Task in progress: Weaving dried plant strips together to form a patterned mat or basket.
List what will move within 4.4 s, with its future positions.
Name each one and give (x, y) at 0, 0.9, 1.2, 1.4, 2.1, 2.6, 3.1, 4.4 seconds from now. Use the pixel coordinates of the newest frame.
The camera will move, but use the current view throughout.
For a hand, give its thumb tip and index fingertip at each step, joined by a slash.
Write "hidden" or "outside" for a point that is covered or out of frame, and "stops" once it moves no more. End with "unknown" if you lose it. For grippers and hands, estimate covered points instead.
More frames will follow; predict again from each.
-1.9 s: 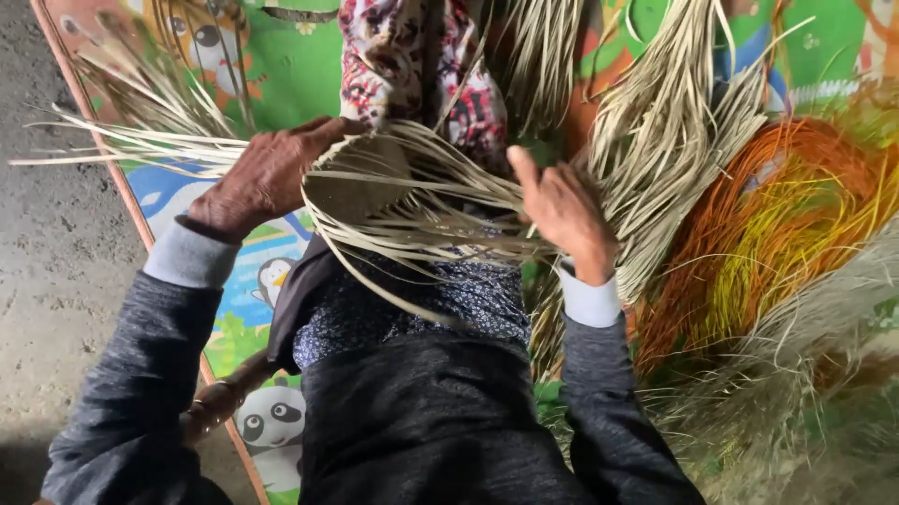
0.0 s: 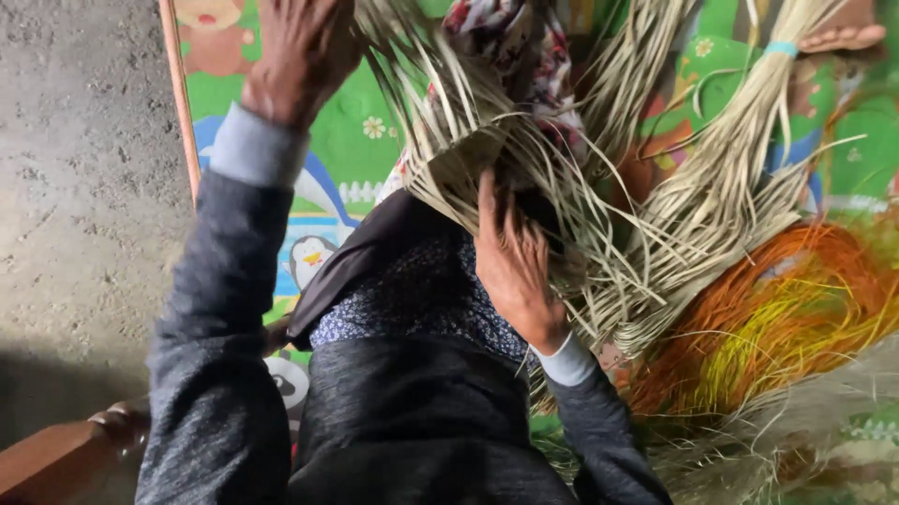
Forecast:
partly woven basket with loose pale strips: (464, 166) (459, 141) (456, 140) (459, 145) (457, 145) (453, 143) (453, 144) (452, 150)
right hand: (486, 228)/(493, 165) (434, 205)/(469, 147) (441, 170)/(452, 138) (439, 172)/(449, 143) (445, 166)/(446, 158) (442, 163)/(445, 153) (440, 170)/(443, 152) (422, 205)/(419, 182)

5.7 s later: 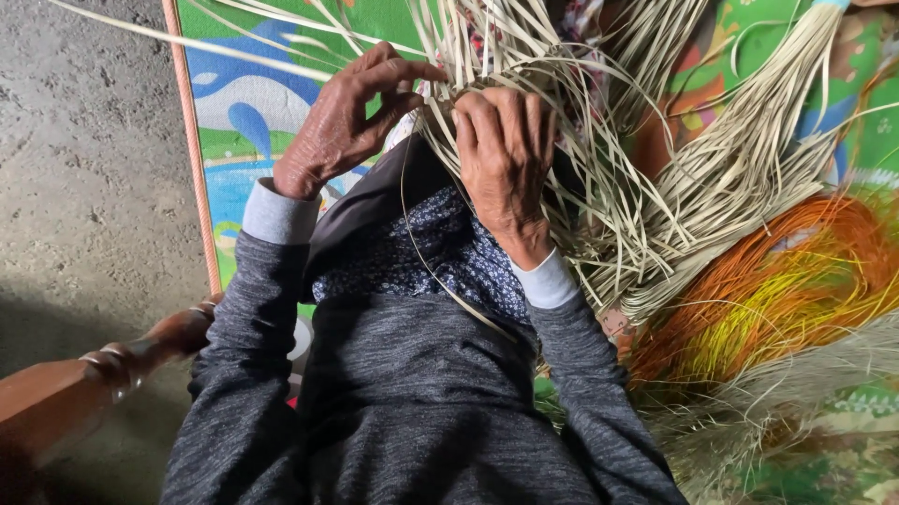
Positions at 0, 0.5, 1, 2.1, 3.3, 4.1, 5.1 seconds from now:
partly woven basket with loose pale strips: (480, 95) (481, 96) (485, 97) (483, 104) (494, 96) (494, 97) (500, 91)
left hand: (423, 104)/(440, 78) (426, 101)/(421, 93) (428, 104)/(425, 107) (430, 102)/(432, 109) (429, 94)/(421, 92) (434, 93)/(421, 91) (446, 98)/(439, 100)
right hand: (459, 105)/(464, 106) (458, 108)/(461, 102) (495, 107)/(499, 113) unknown

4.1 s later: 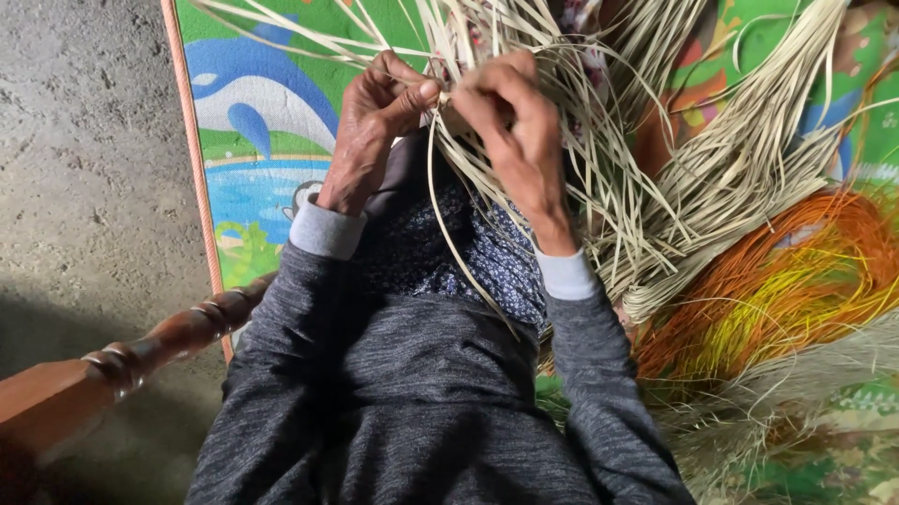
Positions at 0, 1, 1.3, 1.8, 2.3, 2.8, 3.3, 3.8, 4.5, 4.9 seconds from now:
partly woven basket with loose pale strips: (492, 95) (497, 90) (493, 91) (500, 94) (500, 80) (506, 75) (509, 74) (507, 75) stops
left hand: (431, 93)/(418, 90) (444, 97)/(437, 99) (436, 91)/(433, 96) (437, 120)/(450, 104) (446, 107)/(448, 101) (456, 82)/(444, 74) (460, 70)/(451, 59) (464, 61)/(443, 51) (458, 94)/(456, 92) (460, 98)/(456, 105)
right hand: (457, 100)/(460, 103) (516, 141)/(487, 147) (681, 154)/(687, 135) (554, 117)/(545, 113) (454, 94)/(459, 98) (473, 88)/(480, 88) (493, 85)/(493, 72) (485, 70)/(482, 70) (472, 68)/(479, 73) (460, 61)/(471, 55)

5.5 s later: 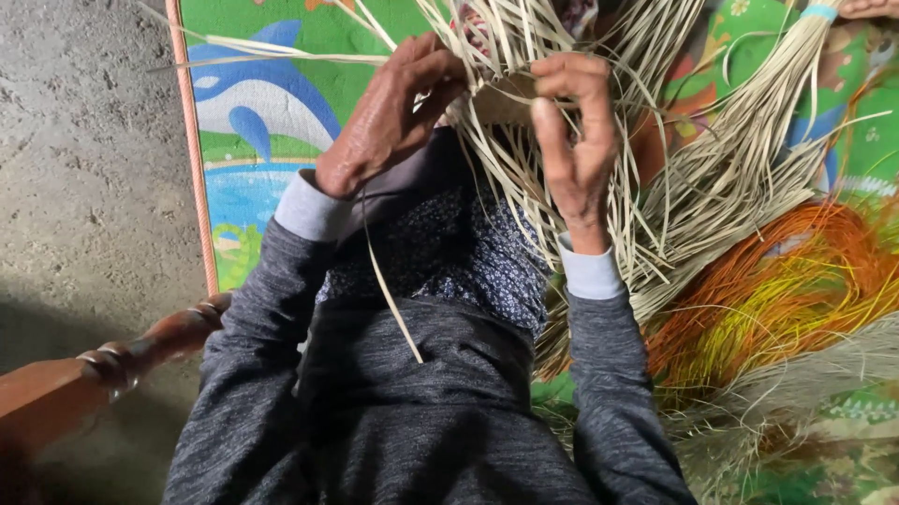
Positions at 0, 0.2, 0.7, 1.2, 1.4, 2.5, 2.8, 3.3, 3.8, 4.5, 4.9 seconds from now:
partly woven basket with loose pale strips: (508, 95) (513, 93) (507, 88) (510, 83) (511, 83) (513, 92) (513, 89) (467, 95) (466, 95) (463, 85) (467, 82)
left hand: (454, 87)/(463, 84) (459, 93)/(464, 89) (465, 86)/(469, 82) (470, 79)/(458, 62) (469, 91)/(471, 75) (465, 85)/(448, 87) (465, 81)/(456, 88) (404, 99)/(397, 100) (413, 108)/(401, 112) (433, 110)/(416, 117) (406, 92)/(396, 92)
right hand: (534, 107)/(537, 86) (481, 78)/(486, 53) (499, 104)/(497, 96) (503, 121)/(498, 117) (494, 124)/(490, 123) (677, 135)/(672, 160) (592, 112)/(586, 108) (453, 165)/(479, 116) (441, 164)/(473, 110) (414, 138)/(438, 89) (476, 129)/(489, 91)

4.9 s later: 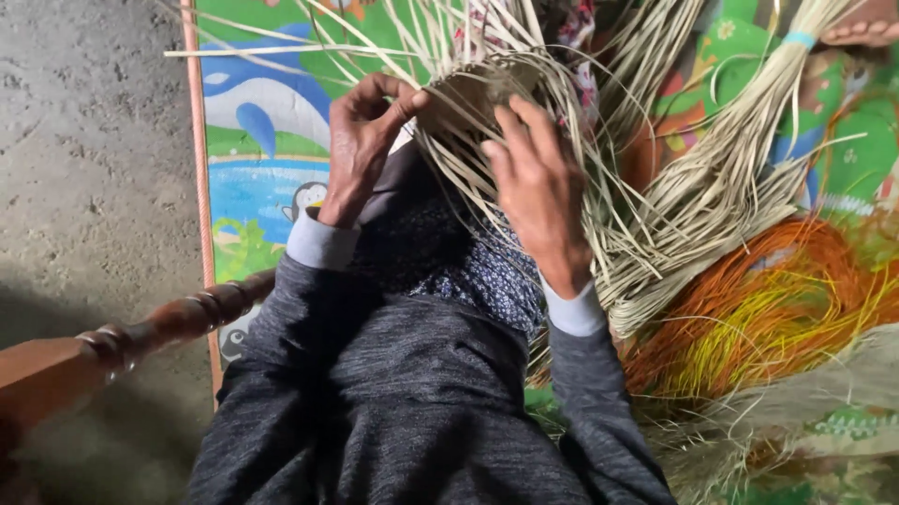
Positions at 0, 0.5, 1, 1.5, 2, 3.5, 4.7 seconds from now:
partly woven basket with loose pale strips: (480, 95) (487, 97) (498, 87) (499, 81) (497, 80) (501, 83) (503, 84)
left hand: (422, 103)/(412, 103) (423, 124)/(431, 105) (434, 103)/(443, 94) (440, 89)/(449, 85) (442, 91)/(434, 93) (434, 86)/(443, 103) (452, 88)/(452, 90)
right hand: (487, 141)/(502, 105) (451, 116)/(467, 109) (460, 99)/(468, 92) (452, 91)/(457, 81) (447, 87)/(450, 79) (460, 75)/(454, 73) (464, 81)/(462, 71)

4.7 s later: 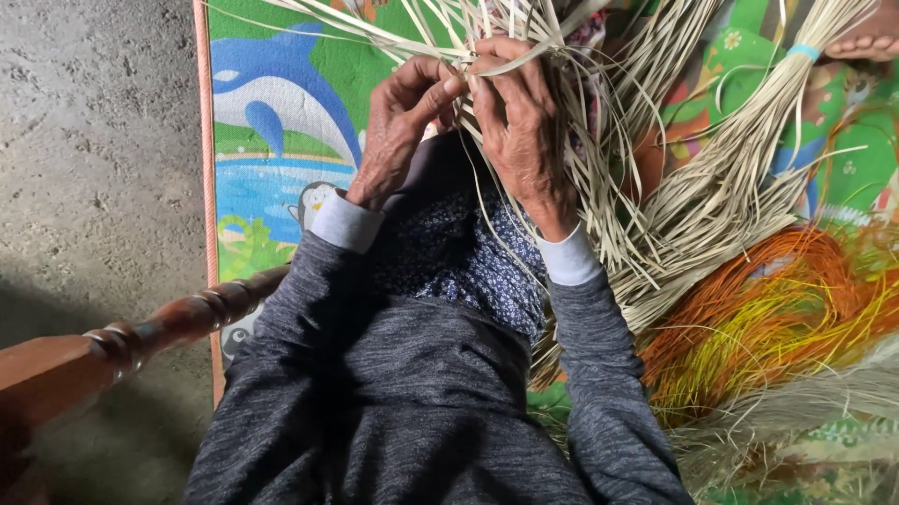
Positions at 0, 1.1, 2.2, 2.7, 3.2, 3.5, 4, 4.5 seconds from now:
partly woven basket with loose pale strips: (508, 84) (510, 88) (519, 92) (521, 81) (536, 81) (528, 80) (542, 82) (549, 86)
left hand: (456, 87)/(456, 90) (452, 92)/(459, 98) (475, 94)/(469, 104) (476, 79)/(476, 84) (486, 87)/(480, 94) (479, 80)/(471, 87) (497, 87)/(487, 88) (513, 96)/(496, 101)
right hand: (469, 81)/(468, 71) (498, 66)/(472, 56) (454, 64)/(462, 57) (525, 95)/(524, 90) (542, 117)/(536, 106) (681, 181)/(676, 177) (555, 113)/(556, 108) (527, 106)/(531, 93)

